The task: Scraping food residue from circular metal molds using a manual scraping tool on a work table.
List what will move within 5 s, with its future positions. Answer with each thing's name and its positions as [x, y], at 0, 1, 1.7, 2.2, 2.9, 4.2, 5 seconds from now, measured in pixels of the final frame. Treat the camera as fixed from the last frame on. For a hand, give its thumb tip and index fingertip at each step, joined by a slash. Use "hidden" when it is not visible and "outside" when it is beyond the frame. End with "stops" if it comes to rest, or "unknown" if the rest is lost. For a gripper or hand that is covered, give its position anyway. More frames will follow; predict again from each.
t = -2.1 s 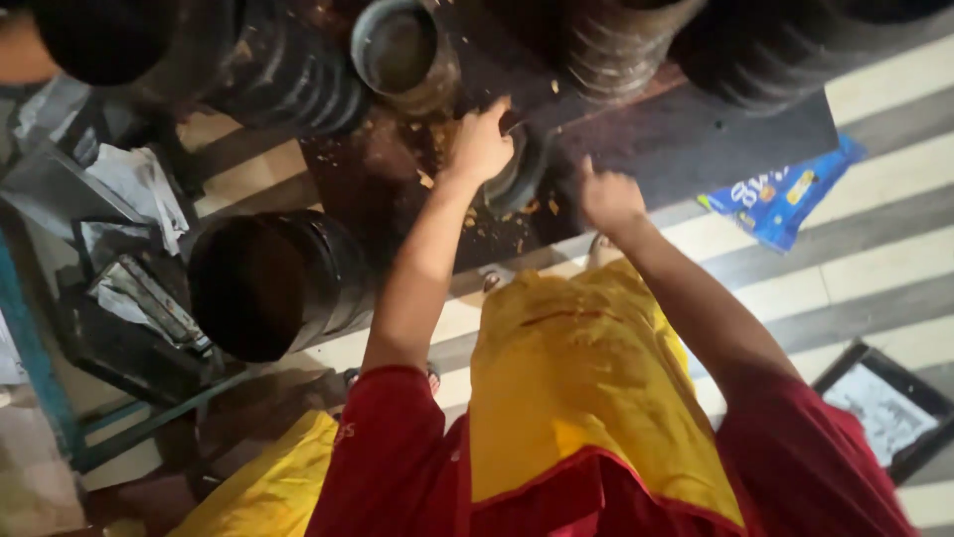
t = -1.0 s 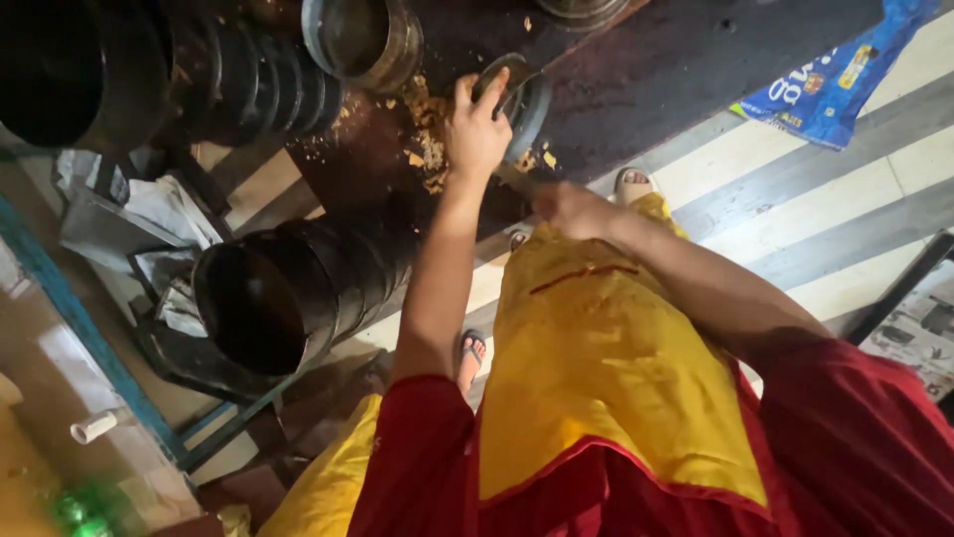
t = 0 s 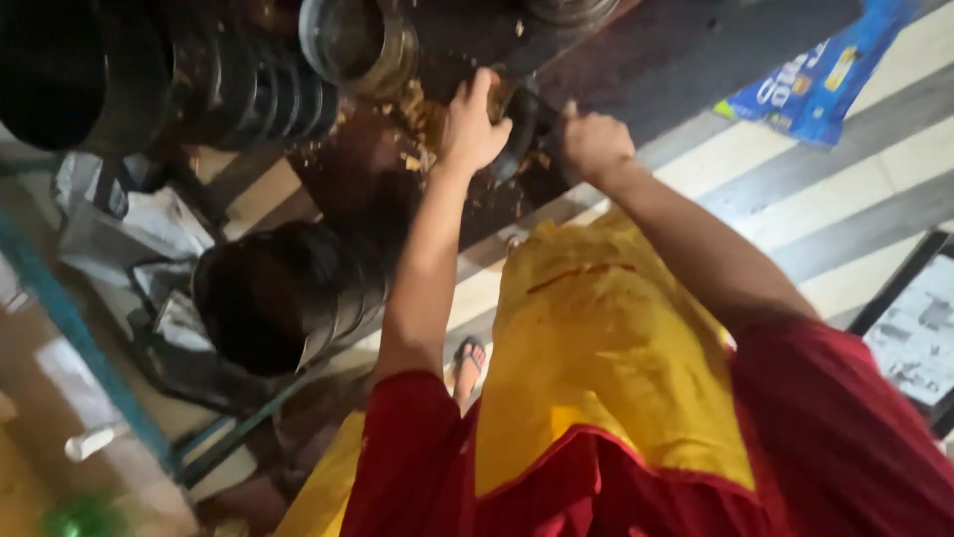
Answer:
flat metal scraper blade: [546, 112] [530, 154] [515, 85] [502, 111] [450, 175] [652, 159] [663, 166]
round metal mold: [507, 128] [490, 131] [451, 149] [431, 155] [420, 171] outside outside
round metal mold: [347, 36] [347, 36] [347, 36] [347, 36] [347, 36] [347, 36] [386, 58]
left hand: [504, 119]/[493, 75] [477, 133]/[461, 105] [417, 173]/[379, 161] [425, 190]/[395, 191] [423, 180]/[428, 154] outside [389, 90]/[385, 99]
right hand: [567, 162]/[574, 140] [539, 161]/[548, 132] [540, 133]/[559, 133] [520, 126]/[528, 145] [488, 191]/[501, 186] [662, 198]/[674, 200] [677, 206]/[690, 207]

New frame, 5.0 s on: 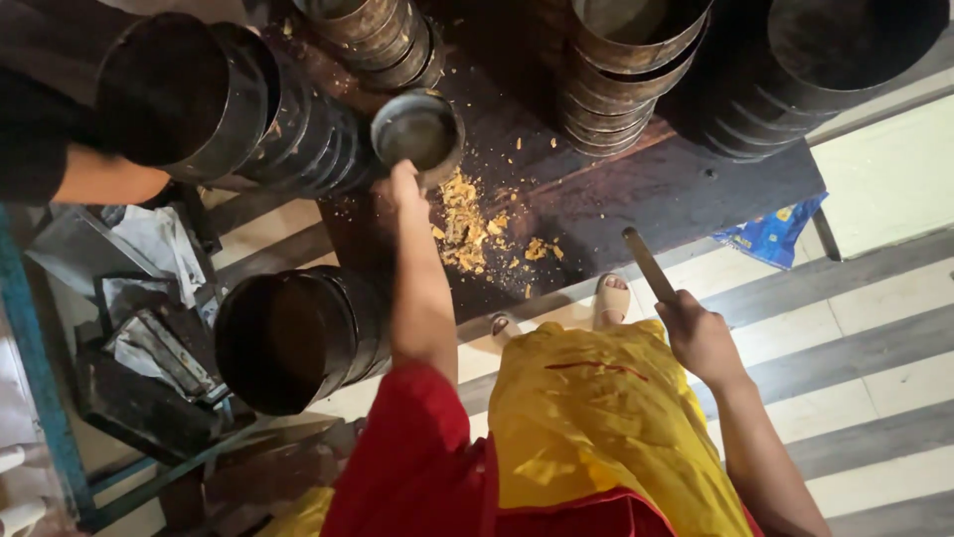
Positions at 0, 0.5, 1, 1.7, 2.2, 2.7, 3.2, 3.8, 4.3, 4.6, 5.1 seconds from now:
flat metal scraper blade: [651, 270] [550, 229] [557, 237] [568, 206] [549, 208] [546, 235] [553, 228] [562, 219] [534, 248] [546, 254] [543, 216]
round metal mold: [417, 137] [523, 204] [530, 207] [527, 199] [521, 218] [532, 203] [522, 213] [522, 215] [524, 197] [524, 192] [514, 218]
left hand: [412, 163]/[405, 170] [523, 183]/[526, 152] [529, 177]/[541, 160] [511, 189]/[524, 154] [511, 194]/[506, 168] [518, 225]/[502, 177] [496, 208]/[501, 170] [514, 203]/[515, 168] [501, 202]/[509, 161] [504, 197]/[511, 156] [501, 203]/[491, 178]
right hand: [662, 307]/[673, 309] [569, 236]/[570, 233] [594, 212]/[594, 201] [580, 253]/[583, 248] [564, 237]/[569, 217] [565, 225]/[571, 213] [558, 251]/[561, 241] [581, 231]/[581, 219] [563, 270]/[560, 256] [581, 255]/[584, 255] [560, 240]/[560, 223]

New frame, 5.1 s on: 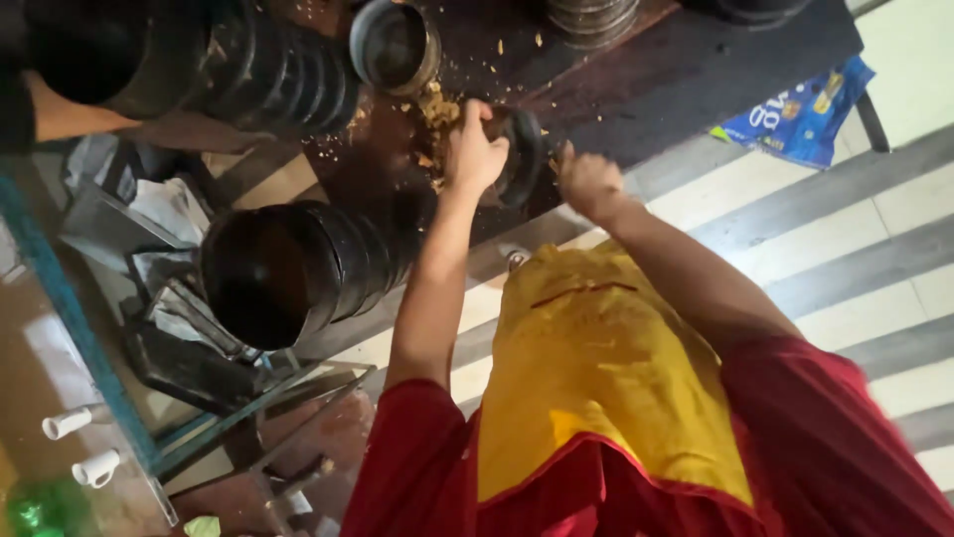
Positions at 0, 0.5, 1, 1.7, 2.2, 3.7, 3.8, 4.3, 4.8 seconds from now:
flat metal scraper blade: [549, 149] [556, 128] [569, 110] [557, 150] [583, 116] [484, 182] [513, 146] [598, 154] [642, 173]
round metal mold: [511, 155] [509, 128] [509, 149] [524, 155] [499, 151] [442, 191] [442, 198] outside outside
round metal mold: [394, 45] [394, 45] [394, 45] [394, 45] [394, 45] [394, 45] [394, 45] [394, 45] [376, 36]
left hand: [499, 140]/[485, 113] [497, 169]/[472, 153] [496, 175]/[469, 139] [508, 158]/[511, 115] [497, 179]/[439, 155] [414, 169]/[417, 150] [423, 155]/[426, 138] outside [375, 42]/[383, 76]
right hand: [568, 174]/[568, 155] [559, 136]/[560, 155] [573, 135]/[573, 151] [574, 185]/[577, 173] [579, 137]/[572, 146] [513, 219]/[519, 213] [530, 192]/[543, 195] [613, 191]/[628, 195] [659, 213]/[660, 207]

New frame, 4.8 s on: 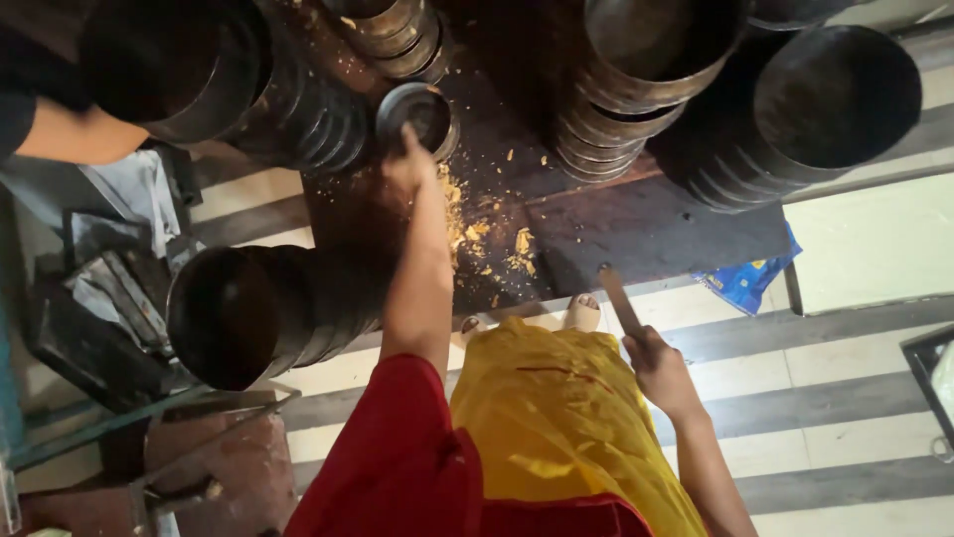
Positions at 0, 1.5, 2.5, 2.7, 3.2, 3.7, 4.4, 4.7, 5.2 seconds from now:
flat metal scraper blade: [620, 304] [555, 243] [540, 242] [543, 245] [552, 224] [527, 255] [558, 222] [523, 216] [491, 254]
round metal mold: [414, 121] [524, 213] [515, 223] [524, 218] [516, 233] [519, 229] [475, 229] [469, 238] [425, 285]
left hand: [409, 121]/[406, 147] [520, 190]/[538, 159] [515, 190]/[526, 176] [512, 188]/[527, 164] [500, 230]/[514, 179] [491, 227]/[509, 186] [458, 233]/[432, 217] [449, 246]/[422, 239] [395, 267]/[369, 245]
right hand: [628, 345]/[629, 338] [558, 275]/[561, 278] [564, 252]/[567, 224] [559, 246]/[567, 242] [556, 259]/[561, 253] [540, 262]/[557, 257] [547, 271]/[538, 271] [529, 244]/[528, 256] [527, 280]/[540, 269]

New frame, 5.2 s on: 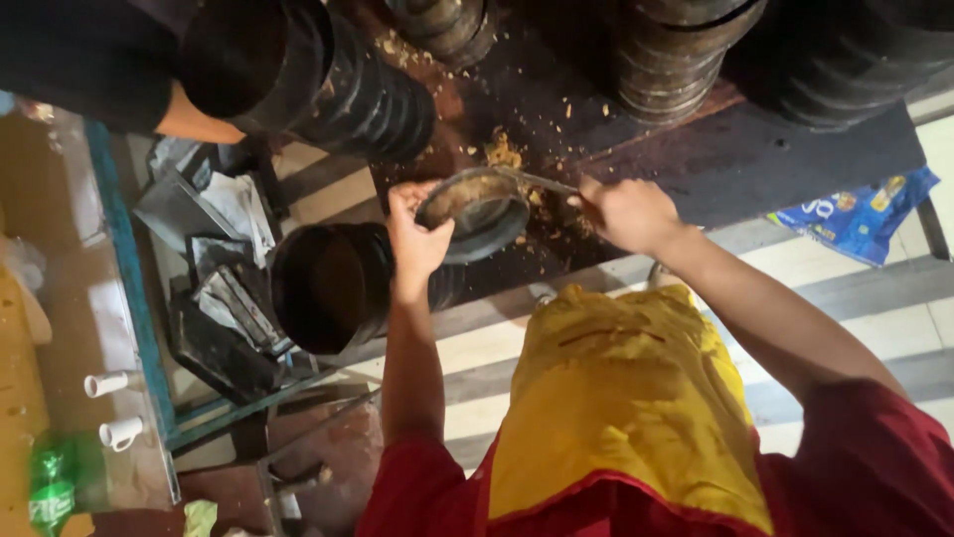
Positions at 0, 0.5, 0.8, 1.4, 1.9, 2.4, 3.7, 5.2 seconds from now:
flat metal scraper blade: [537, 182] [529, 184] [618, 153] [577, 180] [608, 144] [581, 176] [733, 175] hidden
round metal mold: [474, 213] [476, 206] [499, 159] [517, 197] [517, 171] [543, 176] outside hidden
round metal mold: hidden hidden hidden hidden hidden hidden outside [508, 173]
left hand: [445, 209]/[418, 187] [449, 205]/[426, 184] [462, 183]/[435, 166] [501, 180]/[485, 145] [482, 192]/[465, 155] [542, 160]/[549, 125] outside [487, 156]/[490, 129]
right hand: [575, 203]/[587, 191] [566, 201]/[582, 198] [625, 193]/[643, 203] [598, 206]/[612, 203] [619, 182]/[636, 192] [597, 207]/[608, 180] [735, 208]/[728, 227] [553, 189]/[563, 182]

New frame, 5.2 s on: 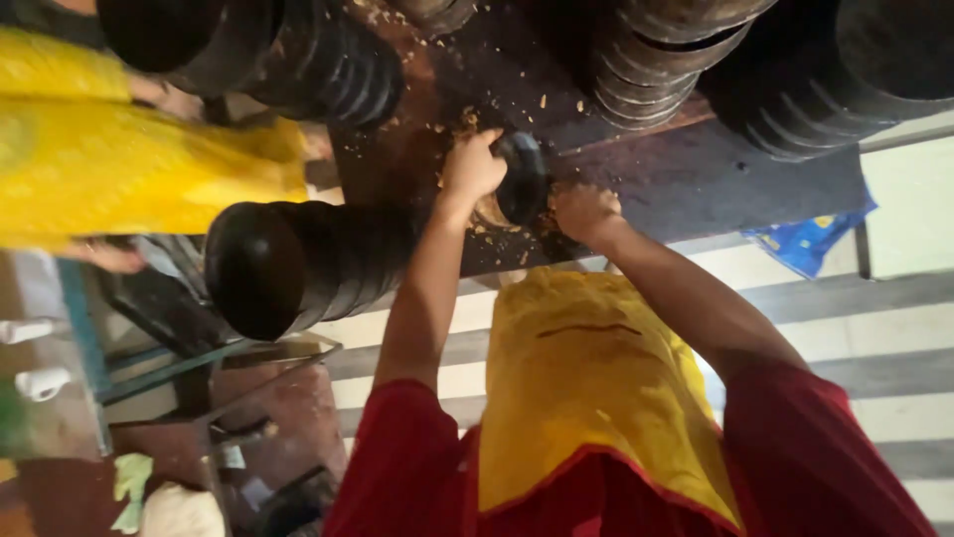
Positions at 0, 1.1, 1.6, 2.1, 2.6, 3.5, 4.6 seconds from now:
flat metal scraper blade: hidden hidden hidden hidden [526, 210] [536, 160] [484, 211]
round metal mold: [513, 179] [512, 180] [537, 169] [530, 196] [505, 202] hidden [431, 219]
left hand: [493, 158]/[499, 128] [514, 173]/[513, 140] [522, 190]/[511, 142] [507, 197]/[510, 152] [503, 189]/[484, 162] unknown
right hand: [556, 201]/[566, 193] [582, 206]/[587, 207] [574, 227]/[575, 224] [564, 234]/[571, 224] [530, 238]/[532, 230] [526, 198]/[517, 203] [508, 245]/[520, 242]

